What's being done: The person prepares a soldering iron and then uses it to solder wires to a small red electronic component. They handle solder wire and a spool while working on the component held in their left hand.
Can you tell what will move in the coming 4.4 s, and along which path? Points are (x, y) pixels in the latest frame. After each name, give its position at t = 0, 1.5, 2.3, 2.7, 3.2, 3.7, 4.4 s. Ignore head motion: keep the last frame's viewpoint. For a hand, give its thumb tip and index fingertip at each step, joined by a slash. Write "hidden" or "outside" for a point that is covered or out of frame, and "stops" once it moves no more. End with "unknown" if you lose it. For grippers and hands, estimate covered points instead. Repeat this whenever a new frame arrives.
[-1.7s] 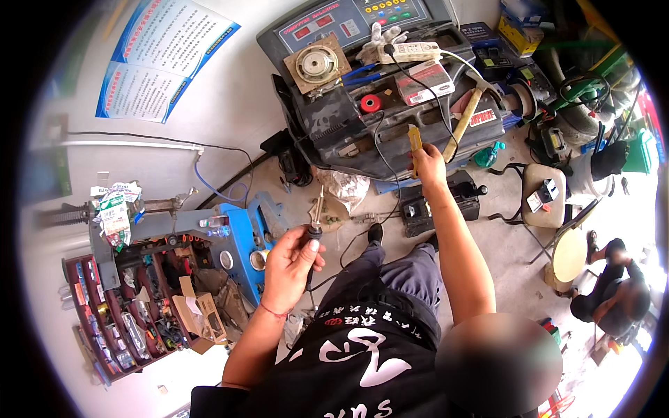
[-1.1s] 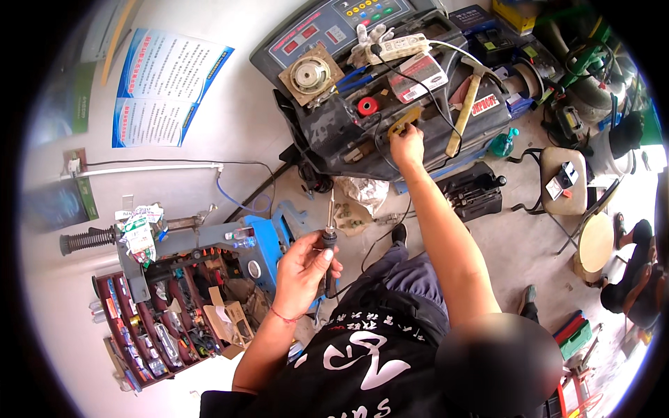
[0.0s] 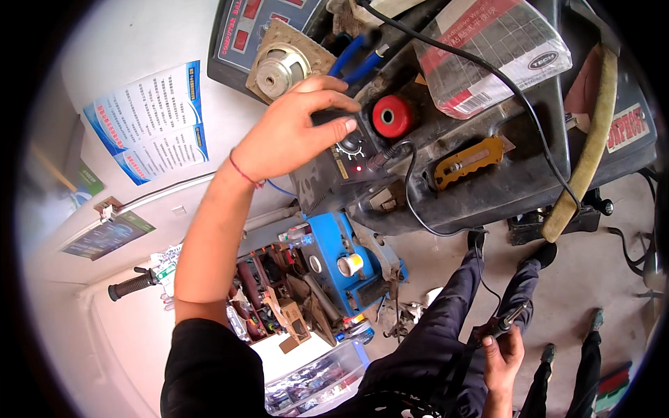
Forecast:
black-handled soldering iron: (504, 323) (512, 311) (490, 219) (502, 240) (495, 245) (489, 219) (426, 359)
left hand: (350, 127)/(353, 109) (356, 131)/(364, 119) (327, 113)/(336, 92) (341, 122)/(360, 109) (347, 153)/(356, 138) (345, 131)/(358, 115) (366, 360)/(380, 346)
right hand: (483, 339)/(495, 323) (498, 323)/(505, 311) (466, 242)/(482, 219) (473, 258)/(493, 229) (467, 255)/(487, 236) (468, 237)/(479, 212) (418, 379)/(413, 346)

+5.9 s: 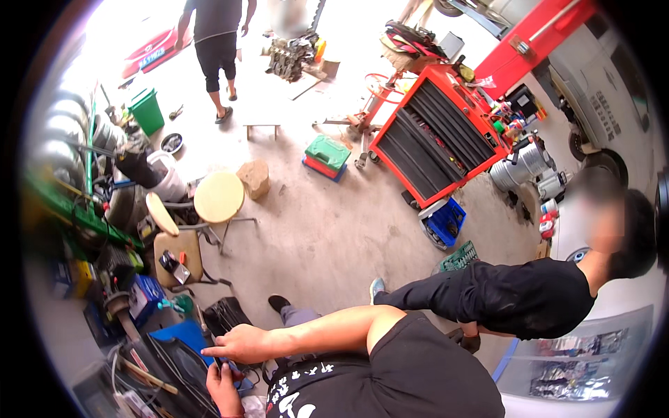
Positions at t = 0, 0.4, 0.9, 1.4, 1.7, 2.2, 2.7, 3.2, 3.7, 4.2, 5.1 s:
black-handled soldering iron: (216, 361) (208, 348) (219, 369) (195, 318) (202, 299) (195, 275) (186, 250) (183, 247) (178, 245) (177, 245) hidden
white spool of solder wire: hidden hidden hidden hidden (167, 257) (167, 257) (167, 257) (167, 262) (168, 259) (166, 262) (167, 285)
left hand: (223, 365)/(227, 367) (215, 354)/(218, 357) (223, 369)/(226, 367) (173, 339)/(178, 341) (169, 277)/(163, 279) (168, 269)/(165, 266) (172, 267)/(166, 256) (172, 272)/(166, 267) (175, 271)/(169, 267) (173, 273)/(168, 272) (164, 290)/(168, 287)
right hand: (232, 353)/(208, 347) (391, 181)/(391, 177) (252, 318)/(221, 316) (204, 338)/(196, 330) (204, 315)/(199, 308) (193, 290)/(190, 281) (190, 260)/(182, 258) (189, 258)/(178, 256) (183, 262)/(172, 255) (182, 263)/(174, 256) (173, 262)/(170, 256)

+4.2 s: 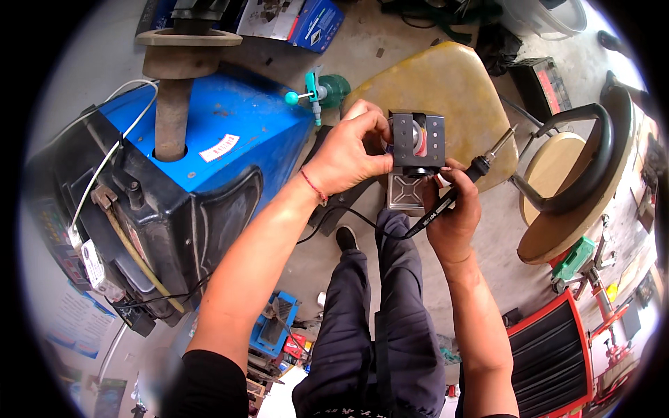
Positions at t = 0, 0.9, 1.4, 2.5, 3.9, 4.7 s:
black-handled soldering iron: (478, 168) hidden hidden outside outside outside
small orange rosin box: (443, 180) hidden hidden outside outside outside
white spool of solder wire: (417, 136) (346, 97) (271, 184) outside hidden outside
black soldering stand with metal tray: (415, 155) (433, 138) (437, 183) stops
left hand: (393, 160)/(389, 137) (331, 91)/(342, 89) (263, 166)/(280, 143) outside outside outside
right hand: (430, 181)/(447, 169) (425, 158)/(436, 133) (370, 269)/(378, 261) outside outside outside

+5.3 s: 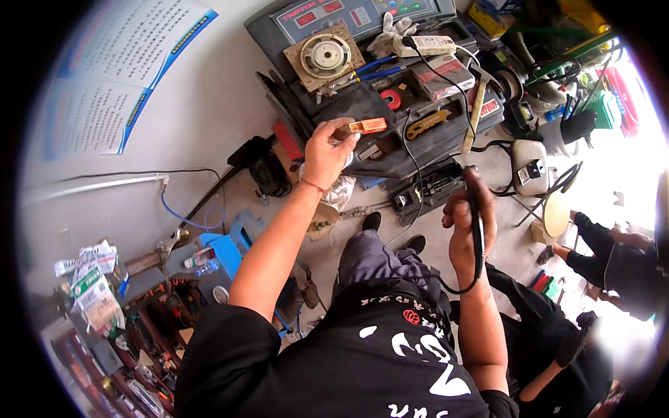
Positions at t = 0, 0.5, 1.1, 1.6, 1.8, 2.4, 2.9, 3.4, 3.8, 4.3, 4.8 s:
black-handled soldering iron: (470, 176) (363, 146) (367, 141) (428, 204) (483, 242) (498, 287) (540, 289) (556, 287) (574, 280) (560, 266) (535, 266)
small orange rosin box: (367, 126) (355, 118) (356, 117) (362, 111) stops
white spool of solder wire: hidden hidden hidden (341, 193) (364, 224) (452, 290) (483, 300) (499, 280) (497, 304) (455, 300) (348, 195)
left hand: (360, 139)/(355, 127) (354, 139)/(347, 127) (354, 138)/(346, 126) (334, 174)/(346, 175) (364, 209)/(377, 203) (441, 283)/(448, 262) (479, 296)/(487, 271) (495, 277)/(503, 250) (499, 303)/(513, 277) (463, 275)/(479, 284) (340, 165)/(383, 176)
right hand: (456, 202)/(466, 174) (361, 156)/(373, 143) (366, 153)/(379, 140) (419, 227)/(438, 203) (448, 265)/(464, 252) (452, 307)/(484, 297) (492, 310)/(521, 298) (514, 306)/(535, 303) (526, 303)/(551, 296) (525, 292)/(543, 274) (503, 288)/(522, 274)

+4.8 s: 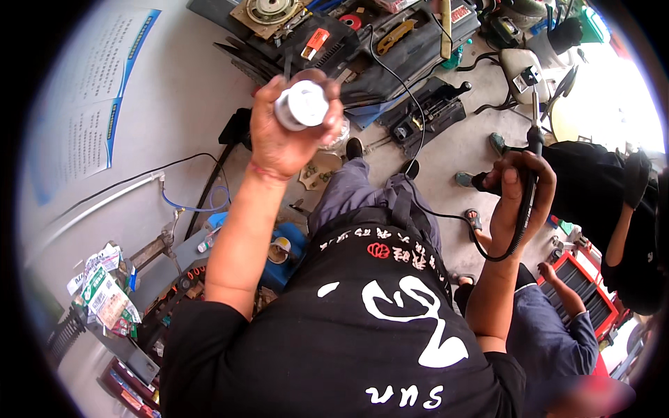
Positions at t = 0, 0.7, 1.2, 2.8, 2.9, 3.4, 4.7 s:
black-handled soldering iron: (535, 139) (454, 97) (322, 65) (393, 14) (417, 26) (343, 54) (325, 58)
white spool of solder wire: (301, 106) (316, 148) (270, 66) (278, 35) (280, 41) (282, 62) (288, 83)
left hand: (284, 80)/(330, 78) (307, 120)/(322, 126) (271, 49)/(283, 53) (283, 21)/(292, 26) (287, 22)/(299, 26) (285, 45)/(296, 48) (295, 66)/(305, 65)
right hand: (506, 169)/(524, 152) (455, 129)/(466, 104) (332, 89)/(330, 67) (380, 35)/(410, 22) (394, 30)/(417, 28) (331, 61)/(343, 41) (324, 73)/(332, 56)

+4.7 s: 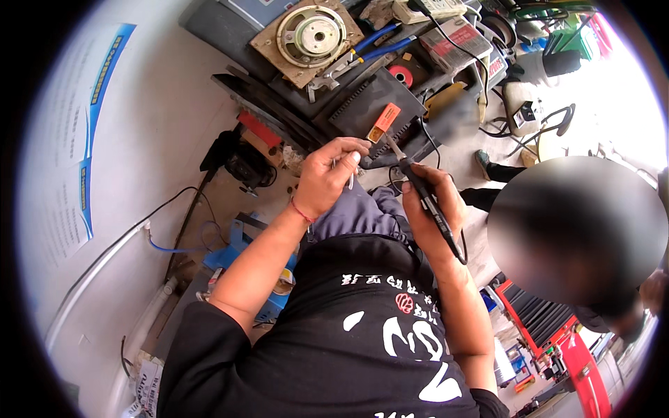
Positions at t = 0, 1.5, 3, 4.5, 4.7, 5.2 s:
black-handled soldering iron: (408, 167) (410, 171) (538, 228) (543, 262) (563, 271) (563, 250)
white spool of solder wire: (348, 176) (342, 137) (461, 234) (442, 240) stops
left hand: (356, 155)/(366, 153) (354, 131)/(362, 126) (480, 217)/(476, 215) (459, 222)/(459, 222) (464, 225)/(464, 226) (461, 217)/(462, 218)
right hand: (406, 187)/(418, 169) (396, 178)/(406, 158) (536, 240)/(537, 225) (534, 280)/(545, 263) (547, 283)/(561, 274) (548, 266)/(562, 255)

